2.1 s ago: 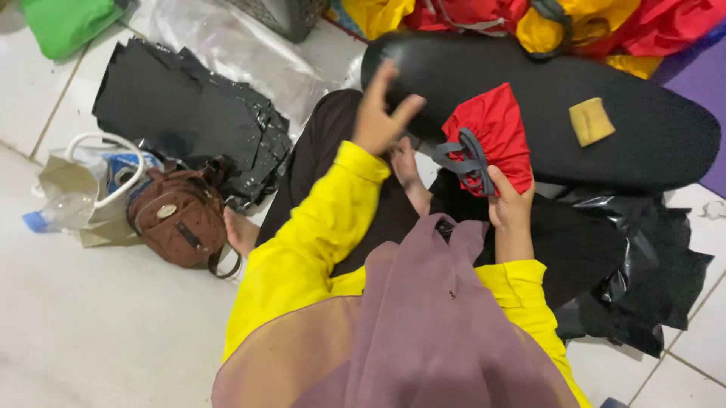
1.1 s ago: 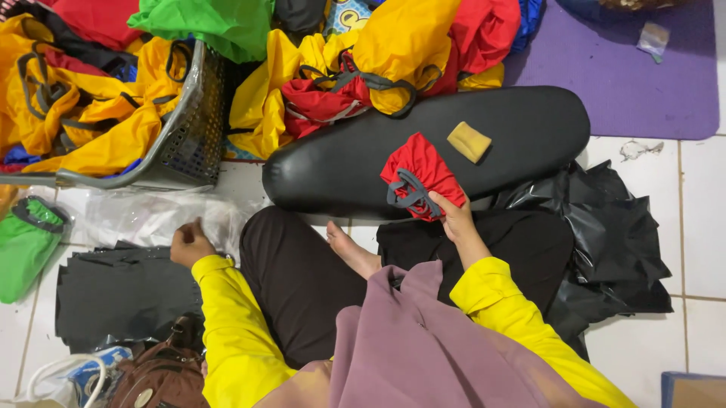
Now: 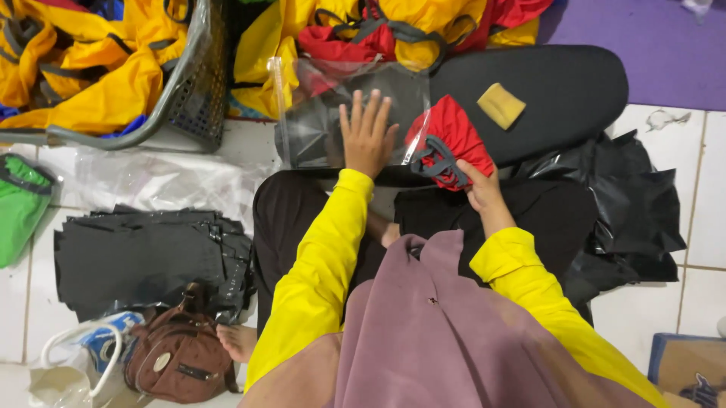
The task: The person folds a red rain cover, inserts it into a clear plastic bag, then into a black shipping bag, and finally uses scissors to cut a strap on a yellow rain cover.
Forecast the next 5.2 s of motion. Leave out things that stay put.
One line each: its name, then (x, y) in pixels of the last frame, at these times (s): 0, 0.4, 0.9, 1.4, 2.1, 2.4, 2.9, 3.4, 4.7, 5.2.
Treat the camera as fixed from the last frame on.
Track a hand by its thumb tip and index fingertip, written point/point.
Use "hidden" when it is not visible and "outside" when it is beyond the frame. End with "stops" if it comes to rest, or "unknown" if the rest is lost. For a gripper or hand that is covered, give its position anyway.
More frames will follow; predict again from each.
folded red rain cover: (450, 144) (465, 139) (458, 79) (426, 139) (448, 134) (456, 131) (458, 132) (446, 132) (382, 165) (371, 143)
clear plastic bag: (353, 116) (357, 121) (346, 111) (301, 112) (355, 119) (351, 118) (350, 120) (350, 122) (353, 134) (349, 124)
left hand: (398, 124)/(389, 99) (311, 105)/(279, 94) (292, 107)/(288, 111) (270, 105)/(248, 98) (386, 126)/(383, 121) (386, 133)/(382, 125) (390, 128)/(392, 124) (408, 134)/(410, 125) (371, 149)/(369, 154) (376, 154)/(376, 161)
right hand: (456, 159)/(466, 144) (474, 153)/(478, 142) (476, 111)/(465, 93) (432, 149)/(449, 138) (449, 123)/(480, 107) (459, 124)/(497, 98) (461, 129)/(502, 95) (435, 129)/(471, 106) (406, 168)/(426, 155) (377, 166)/(369, 154)

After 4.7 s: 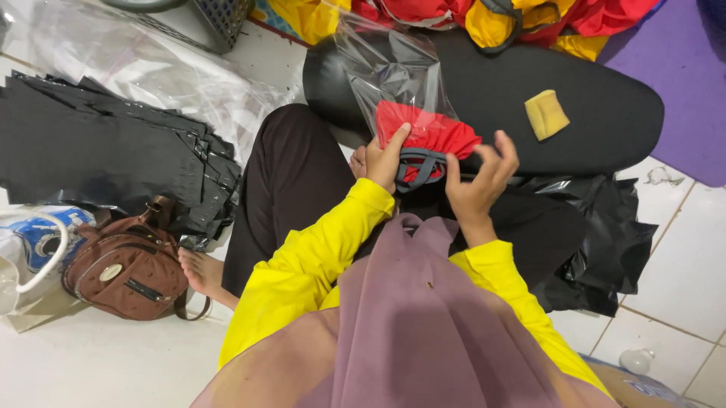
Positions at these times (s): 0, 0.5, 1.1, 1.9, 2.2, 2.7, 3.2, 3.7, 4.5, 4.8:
folded red rain cover: (422, 141) (415, 112) (408, 119) (411, 117) (418, 103) (443, 120) (440, 84) (446, 78) (437, 82) (438, 73)
clear plastic bag: (403, 96) (400, 83) (402, 91) (406, 90) (419, 84) (447, 95) (438, 94) (448, 97) (440, 102) (445, 97)
left hand: (416, 119)/(405, 122) (418, 126)/(409, 133) (416, 139)/(375, 133) (435, 156)/(446, 140) (448, 140)/(465, 117) (414, 164)/(400, 117) (387, 167)/(385, 135) (430, 151)/(441, 143) (466, 183)/(474, 174) (452, 183)/(471, 172)
right hand: (450, 154)/(474, 147) (413, 139)/(410, 124) (454, 146)/(475, 124) (443, 147)/(444, 145) (451, 169)/(450, 165) (436, 190)/(430, 177) (414, 146)/(413, 114) (420, 157)/(448, 119) (439, 130)/(443, 97) (454, 102)/(449, 66)

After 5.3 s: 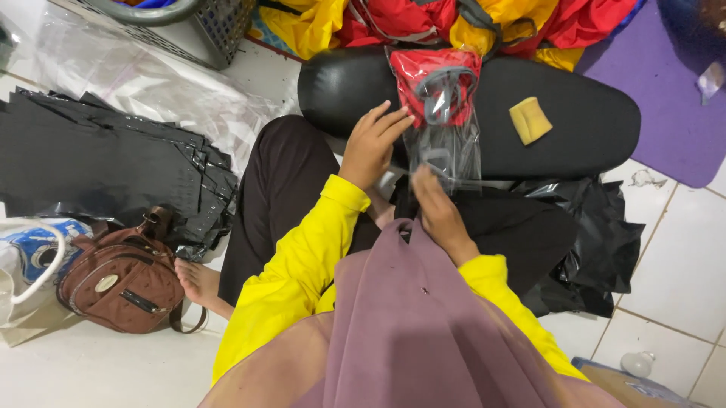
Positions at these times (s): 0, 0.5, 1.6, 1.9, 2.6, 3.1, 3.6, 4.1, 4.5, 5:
folded red rain cover: (436, 86) (434, 89) (436, 119) (434, 120) (434, 113) (424, 96) (429, 97) (438, 115) (456, 92) (438, 112)
clear plastic bag: (439, 116) (438, 120) (440, 131) (442, 118) (448, 97) (436, 78) (439, 82) (444, 95) (456, 100) (438, 112)
left hand: (389, 139)/(413, 117) (408, 137)/(408, 140) (404, 129)/(398, 126) (400, 118)/(393, 116) (448, 122)/(462, 98) (447, 115)/(455, 92) (442, 109)/(448, 75) (418, 106)/(390, 49) (426, 103)/(427, 103) (404, 129)/(400, 126)
right hand: (424, 195)/(410, 177) (474, 144)/(478, 131) (482, 149)/(468, 154) (483, 127)/(469, 138) (478, 112)/(469, 122) (450, 99)/(461, 71) (449, 100)/(478, 74) (459, 112)/(508, 86) (482, 118)/(486, 117) (465, 138)/(460, 147)

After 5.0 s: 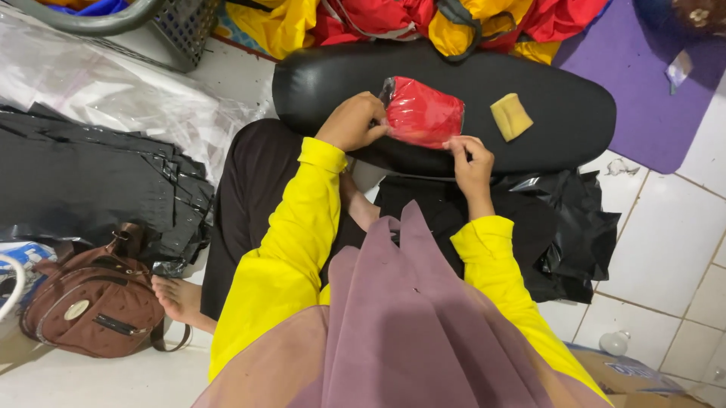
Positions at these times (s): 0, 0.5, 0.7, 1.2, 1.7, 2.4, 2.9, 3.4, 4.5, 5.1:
folded red rain cover: (423, 112) (432, 106) (422, 109) (412, 100) (409, 103) (407, 112) (430, 133) (445, 150) (497, 193) (501, 178)
clear plastic bag: (423, 112) (432, 106) (420, 109) (409, 100) (406, 102) (406, 110) (429, 132) (444, 149) (496, 192) (500, 176)
black shipping bag: hidden hidden hidden hidden hidden hidden (97, 187) (341, 114) (407, 109) (424, 116)
left hand: (388, 130)/(384, 127) (425, 117)/(428, 107) (437, 132)/(451, 98) (435, 124)/(443, 96) (416, 100)/(425, 83) (182, 217)/(155, 206) (138, 190)/(133, 192) (380, 98)/(377, 70) (440, 159)/(448, 132) (463, 190)/(486, 138)
right hand: (451, 138)/(446, 147) (451, 122)/(455, 144) (452, 123)/(446, 140) (433, 121)/(445, 84) (424, 106)/(432, 76) (428, 112)/(439, 87) (440, 135)/(462, 117) (455, 151)/(473, 142) (507, 196)/(532, 186) (501, 193)/(523, 182)

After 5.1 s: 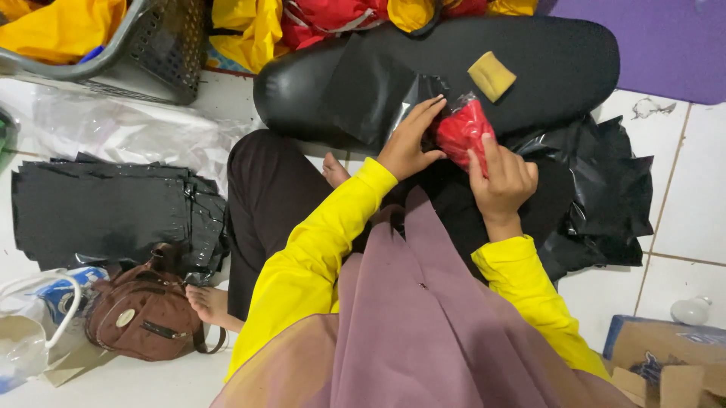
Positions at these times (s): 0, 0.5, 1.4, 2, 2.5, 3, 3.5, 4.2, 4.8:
folded red rain cover: (464, 135) (473, 173) (418, 150) hidden hidden hidden hidden hidden hidden
clear plastic bag: (463, 133) (471, 178) (419, 148) hidden hidden hidden hidden hidden hidden
black shipping bag: (383, 93) (417, 93) (377, 81) (397, 95) (392, 99) (392, 101) (397, 108) (399, 95) (402, 91)
left hand: (441, 158)/(446, 100) (456, 162)/(486, 145) (413, 113)/(402, 127) (416, 138)/(410, 147) (369, 139)/(371, 163) (374, 131)/(385, 119) (383, 138)/(399, 129) (374, 130)/(380, 124) (377, 115)/(368, 99)
right hand: (468, 150)/(486, 134) (483, 146)/(484, 134) (418, 164)/(429, 151) (426, 158)/(422, 143) (409, 169)/(411, 175) (445, 157)/(427, 119) (431, 156)/(411, 142) (428, 142)/(419, 139) (426, 115)/(420, 114)

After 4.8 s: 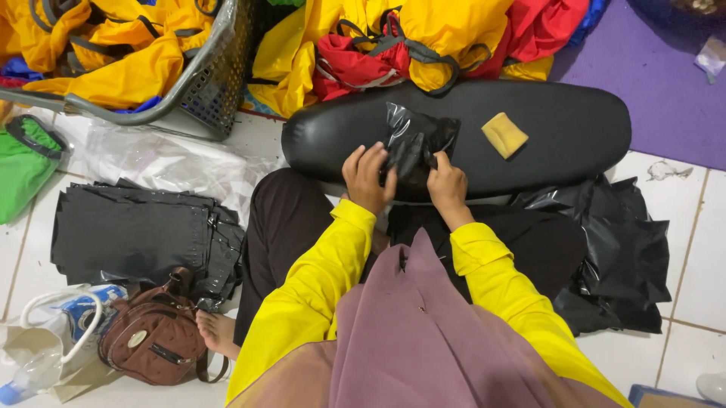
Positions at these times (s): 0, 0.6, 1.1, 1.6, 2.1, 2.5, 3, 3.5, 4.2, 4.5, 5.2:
black shipping bag: (419, 145) (420, 142) (416, 133) (418, 130) (415, 135) (414, 136) (414, 133) (415, 137) (425, 144) (409, 149) (406, 137)
left hand: (393, 166)/(386, 152) (421, 172)/(425, 135) (418, 170)/(422, 136) (420, 163)/(424, 131) (415, 161)/(423, 135) (408, 149)/(410, 122) (387, 141)/(392, 116) (400, 147)/(384, 124) (399, 137)/(390, 116) (384, 141)/(374, 106) (400, 145)/(394, 142)
right hand: (440, 167)/(435, 165) (461, 143)/(457, 135) (397, 146)/(402, 113) (397, 147)/(404, 113) (404, 141)/(408, 110) (403, 149)/(410, 119) (400, 151)/(408, 119) (403, 149)/(407, 121) (423, 172)/(413, 141) (427, 153)/(437, 124) (388, 137)/(387, 106)

